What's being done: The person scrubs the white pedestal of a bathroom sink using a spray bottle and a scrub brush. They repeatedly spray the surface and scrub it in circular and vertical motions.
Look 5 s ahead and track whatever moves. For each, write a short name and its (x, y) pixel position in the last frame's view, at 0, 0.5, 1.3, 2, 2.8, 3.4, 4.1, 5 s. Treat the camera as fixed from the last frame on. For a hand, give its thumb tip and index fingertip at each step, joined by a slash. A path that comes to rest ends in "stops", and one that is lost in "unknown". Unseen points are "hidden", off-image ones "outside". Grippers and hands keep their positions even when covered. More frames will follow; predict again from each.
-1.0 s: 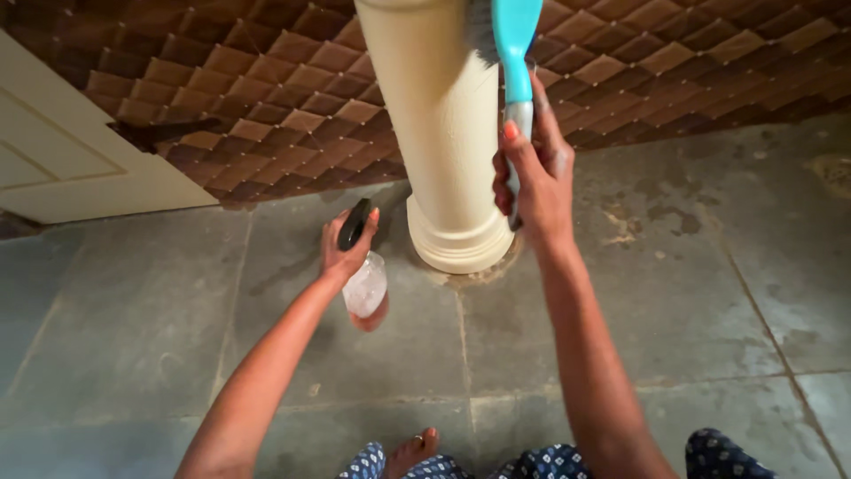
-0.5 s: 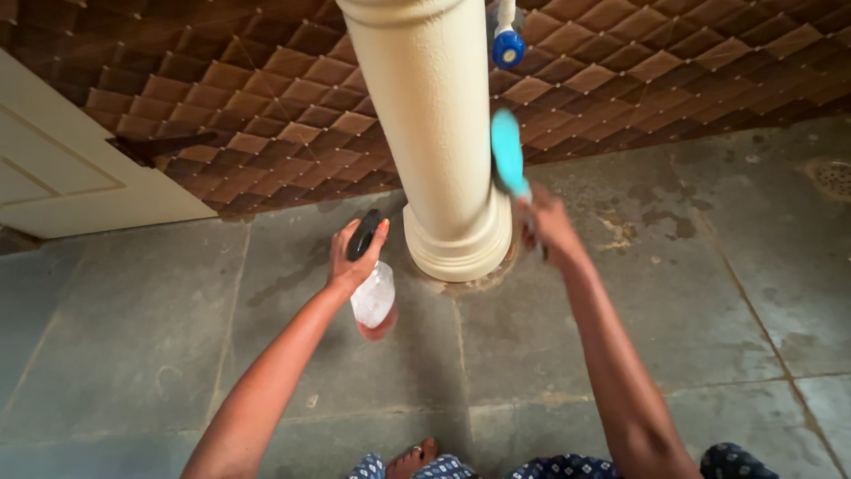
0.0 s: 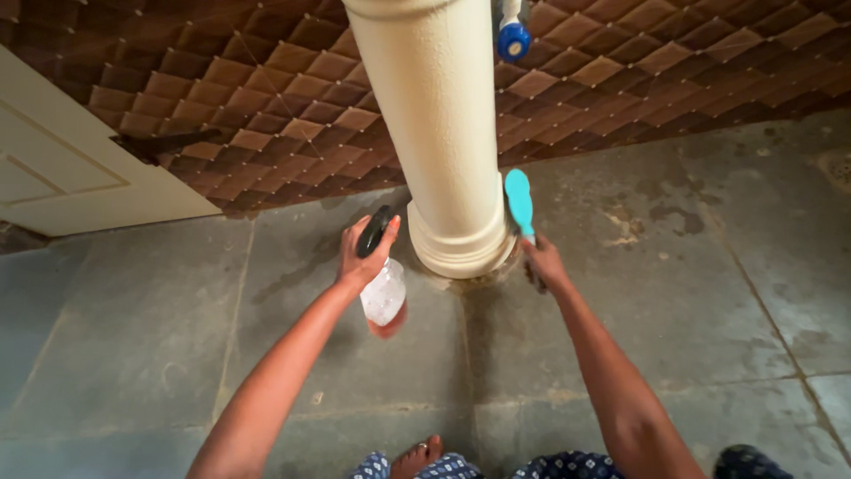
clear spray bottle with black nozzle: (382, 279) (383, 279) (379, 287) (394, 325) (372, 284) (347, 297) (344, 291) (357, 283)
turquoise scrub brush: (527, 228) (521, 289) (518, 285) (561, 294) (419, 260) (486, 297) (479, 296) (494, 310)
left hand: (398, 221)/(388, 233) (400, 218)/(391, 232) (390, 219)/(383, 235) (441, 276)/(425, 277) (393, 239)/(372, 242) (366, 245)/(347, 251) (361, 239)/(342, 245) (372, 233)/(353, 238)
right hand: (522, 237)/(525, 224) (514, 302)/(516, 304) (534, 307)/(526, 281) (559, 320)/(569, 301) (429, 285)/(428, 263) (512, 332)/(501, 304) (503, 336)/(492, 303) (495, 324)/(488, 326)

